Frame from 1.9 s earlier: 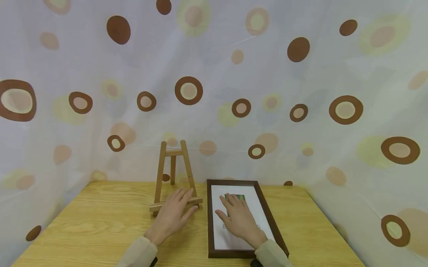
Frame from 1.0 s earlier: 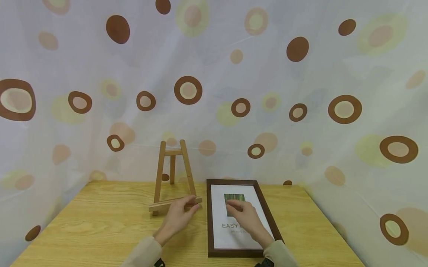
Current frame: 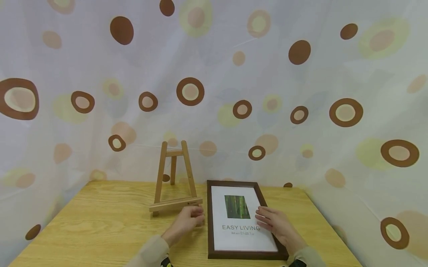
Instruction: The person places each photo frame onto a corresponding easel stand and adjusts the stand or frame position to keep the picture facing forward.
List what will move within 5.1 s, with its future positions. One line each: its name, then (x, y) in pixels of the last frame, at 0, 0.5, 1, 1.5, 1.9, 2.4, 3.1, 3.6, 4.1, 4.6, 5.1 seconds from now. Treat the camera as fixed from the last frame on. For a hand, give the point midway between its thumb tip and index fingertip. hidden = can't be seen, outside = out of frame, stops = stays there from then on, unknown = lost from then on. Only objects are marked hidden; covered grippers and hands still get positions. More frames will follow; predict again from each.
brown photo frame with forest picture: (239, 214) (239, 214) (239, 214) (239, 213) (239, 212) (240, 212) (237, 197) (230, 191) (225, 184) (218, 180) (213, 178)
left hand: (210, 211) (212, 214) (212, 216) (211, 214) (215, 218) (214, 217) (209, 208) (202, 204) (197, 203) (189, 200) (183, 198)
right hand: (262, 206) (275, 210) (278, 215) (276, 215) (277, 217) (280, 223) (274, 211) (268, 205) (263, 200) (253, 197) (249, 195)

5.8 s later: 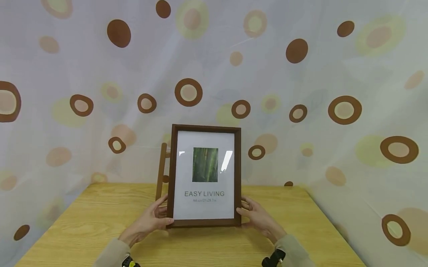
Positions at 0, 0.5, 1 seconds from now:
brown photo frame with forest picture: (205, 176) (199, 172) (192, 170)
left hand: (178, 203) (172, 205) (167, 203)
right hand: (240, 198) (234, 195) (228, 192)

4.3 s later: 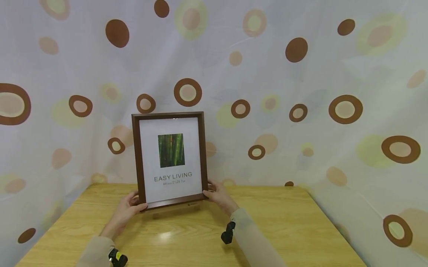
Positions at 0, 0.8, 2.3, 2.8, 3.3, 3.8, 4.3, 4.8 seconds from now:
brown photo frame with forest picture: (172, 160) (173, 160) (193, 159) (199, 159) (204, 160) (207, 160) stops
small wooden easel stand: (175, 207) (176, 207) (193, 208) (198, 208) (203, 209) stops
left hand: (154, 195) (156, 196) (173, 194) (178, 193) (183, 192) (184, 191) stops
right hand: (209, 182) (209, 187) (225, 191) (230, 192) (234, 192) (236, 193) stops

